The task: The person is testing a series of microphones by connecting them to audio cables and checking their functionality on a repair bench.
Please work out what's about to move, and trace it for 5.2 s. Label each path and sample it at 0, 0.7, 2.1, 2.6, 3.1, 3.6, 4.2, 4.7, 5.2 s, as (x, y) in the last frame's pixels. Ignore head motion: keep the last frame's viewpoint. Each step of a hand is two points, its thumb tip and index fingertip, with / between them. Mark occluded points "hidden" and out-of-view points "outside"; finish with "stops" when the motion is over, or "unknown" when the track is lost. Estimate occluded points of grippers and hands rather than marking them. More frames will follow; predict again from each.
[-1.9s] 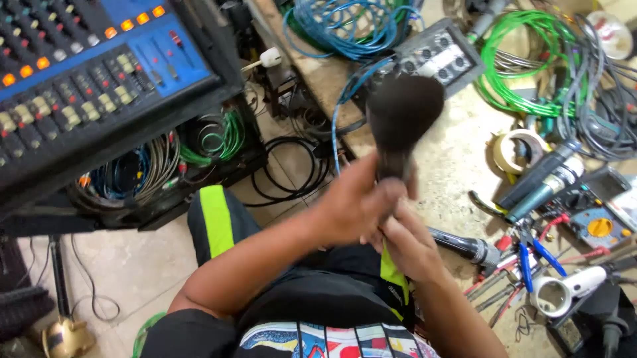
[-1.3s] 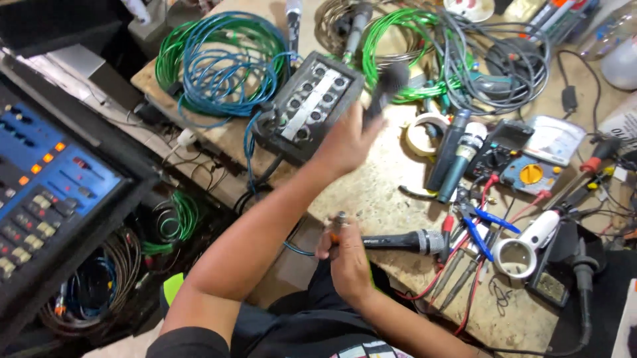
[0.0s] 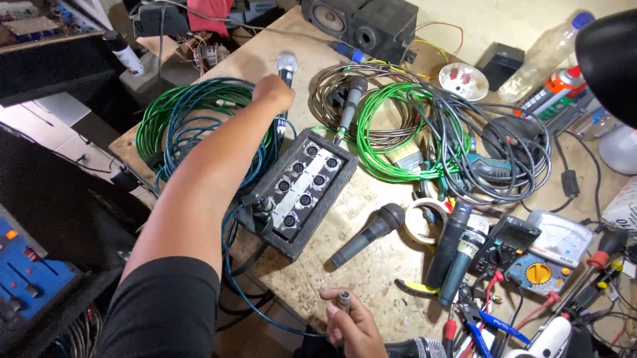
black microphone with round silver grille: (284, 87) (209, 92) (142, 166) (95, 314) (87, 345) (123, 305) (120, 315) (135, 314) (143, 317)
blue cable with orange XLR plug: (229, 273) (230, 241) (207, 284) outside outside (199, 344) (190, 325) (199, 349) (201, 337)
left hand: (293, 92)/(281, 93) (199, 62)/(217, 72) (132, 142)/(155, 154) (57, 305)/(122, 269) (47, 340)/(118, 294) (81, 296)/(138, 276) (87, 301)/(131, 285) (106, 296)/(147, 283) (125, 299)/(163, 289)
right hand: (331, 304)/(321, 296) (244, 120)/(260, 121) (281, 267)/(283, 249) (234, 332)/(224, 319) (236, 352)/(224, 349) (241, 356)/(233, 336) outside outside outside

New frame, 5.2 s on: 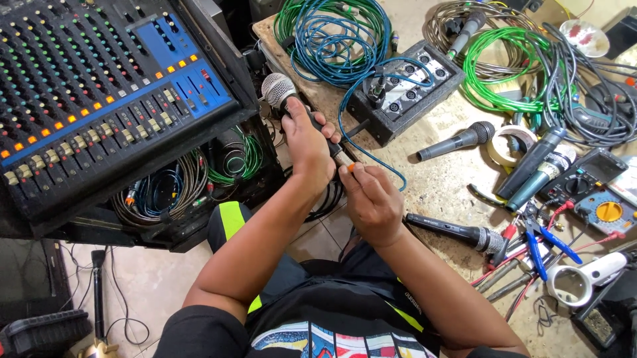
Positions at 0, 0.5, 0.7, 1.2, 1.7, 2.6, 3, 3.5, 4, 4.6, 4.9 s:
black microphone with round silver grille: (301, 113) (298, 118) (294, 122) (302, 126) (364, 276) (378, 274) (369, 283) (357, 275) (367, 282) (361, 284) (361, 283)
blue cable with orange XLR plug: (343, 131) (338, 116) (340, 120) (342, 124) (334, 128) (335, 149) (334, 136) (331, 144) (334, 145) (329, 141) (320, 147)
left hand: (290, 99)/(306, 111) (297, 109)/(306, 116) (313, 115)/(304, 109) (325, 120)/(312, 119) (374, 285)/(393, 271) (380, 304)/(409, 304) (368, 318)/(401, 313) (356, 300)/(377, 303) (372, 306)/(394, 311) (366, 307)/(384, 311) (365, 302)/(382, 309)
right hand: (345, 172)/(339, 169) (350, 174)/(355, 155) (346, 185)/(344, 168) (346, 189)/(344, 176) (426, 200)/(433, 189) (347, 212)/(341, 197) (363, 178)/(355, 170) (334, 233)/(331, 219) (349, 221)/(341, 217) (341, 221)/(345, 206) (341, 225)/(343, 217)

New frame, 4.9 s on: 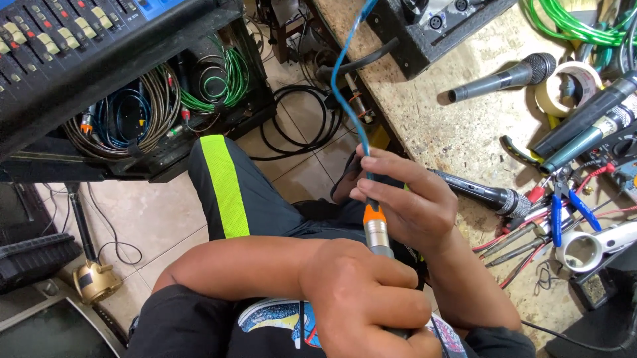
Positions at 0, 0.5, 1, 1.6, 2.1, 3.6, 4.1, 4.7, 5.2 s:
black microphone with round silver grille: (393, 303) (396, 295) (407, 287) (410, 289) (405, 288) outside (274, 30) (266, 45) (252, 47)
blue cable with orange XLR plug: (335, 85) (356, 93) (357, 91) (359, 90) (359, 93) (379, 47) (376, 34) (376, 49) (388, 40)
left hand: (407, 352)/(416, 333) (418, 336)/(419, 325) (425, 335)/(426, 320) (428, 334)/(433, 321) (426, 329)/(426, 320) outside (236, 15)/(277, 10) (231, 35)/(268, 27) (227, 45)/(261, 32)
right hand: (355, 195)/(362, 188) (365, 196)/(361, 197) (368, 207)/(379, 180) (373, 228)/(384, 199) (368, 230)/(378, 200) (366, 163)/(352, 169) (344, 125)/(356, 94) (331, 138)/(339, 109) (325, 137)/(331, 108)

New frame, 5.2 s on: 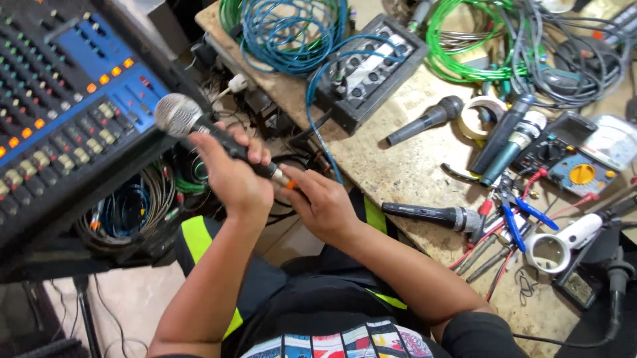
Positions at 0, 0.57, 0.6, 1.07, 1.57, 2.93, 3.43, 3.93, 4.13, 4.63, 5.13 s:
black microphone with round silver grille: (214, 137) (357, 275) (360, 274) (382, 277) (351, 272) (281, 233) (373, 259) (379, 236) (378, 224) (392, 245) (377, 154)
black microphone with flat-topped silver grille: (432, 215) (433, 218) (430, 219) (430, 173) (437, 167) stops
blue cable with orange XLR plug: (310, 114) (319, 105) (319, 105) (318, 109) (290, 119) (294, 135) (318, 115) (295, 122) (297, 117) (318, 126) (318, 114)
left hand: (195, 139)/(220, 126) (401, 310)/(385, 289) (406, 310)/(389, 290) (412, 324)/(419, 307) (374, 303)/(378, 301) (289, 216)/(298, 225) (393, 284)/(396, 285) (400, 263)/(409, 261) (379, 240)/(402, 250) (401, 259)/(419, 276) (382, 155)/(386, 160)
right hand: (280, 190)/(279, 168) (394, 226)/(404, 198) (403, 230)/(411, 201) (443, 177)/(425, 161) (389, 195)/(377, 190) (293, 252)/(294, 243) (317, 234)/(315, 218) (377, 226)/(370, 219) (398, 217)/(386, 209) (384, 226)/(386, 213) (384, 226)/(376, 207)

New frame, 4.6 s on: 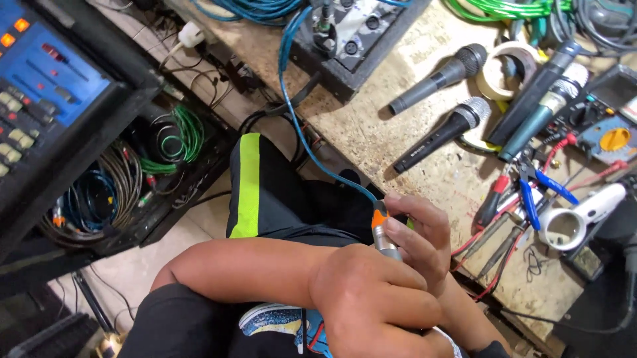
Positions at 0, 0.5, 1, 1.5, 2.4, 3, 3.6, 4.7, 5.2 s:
black microphone with round silver grille: (400, 298) (378, 159) outside (375, 107) (372, 102) stops
blue cable with orange XLR plug: (291, 109) (294, 80) (326, 154) (299, 73) (294, 66) (344, 160) (295, 92) stops
coiled bright green audio cable: (498, 8) (498, 8) (498, 8) (498, 8) (498, 8) (498, 8) (498, 8) outside outside
left hand: (418, 350)/(435, 336) (386, 169)/(389, 164) outside/(355, 57) (385, 122)/(367, 102) (430, 71)/(421, 56) outside outside outside outside
right hand: (384, 235)/(387, 226) (382, 222)/(373, 197) (372, 191)/(348, 188) (405, 171)/(408, 153) (377, 188)/(379, 168) (377, 180)/(371, 166) (388, 119)/(421, 82) outside outside

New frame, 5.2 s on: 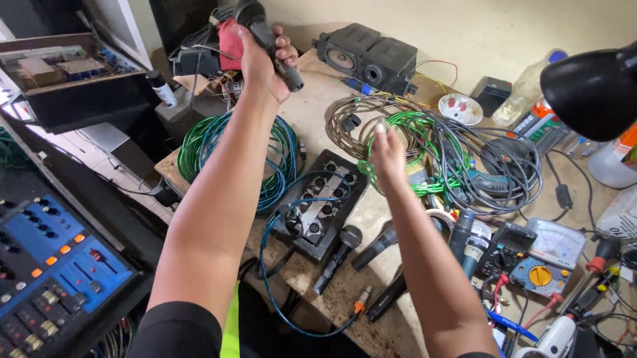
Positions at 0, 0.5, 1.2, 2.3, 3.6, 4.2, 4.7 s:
gray microphone with dark grille and black band: (270, 45) (302, 182) (270, 234) (231, 251) outside outside outside
blue cable with orange XLR plug: (264, 273) (264, 273) (279, 322) (245, 307) (215, 325) (224, 312) (231, 300)
coiled bright green audio cable: (416, 152) (388, 190) stops
left hand: (239, 28)/(280, 30) (307, 149)/(304, 160) (252, 215)/(272, 219) (202, 237)/(229, 235) outside outside outside
right hand: (378, 127)/(372, 139) (404, 226)/(410, 235) (329, 310)/(343, 304) (283, 327)/(274, 323) (364, 337)/(363, 319) outside/(340, 348) outside

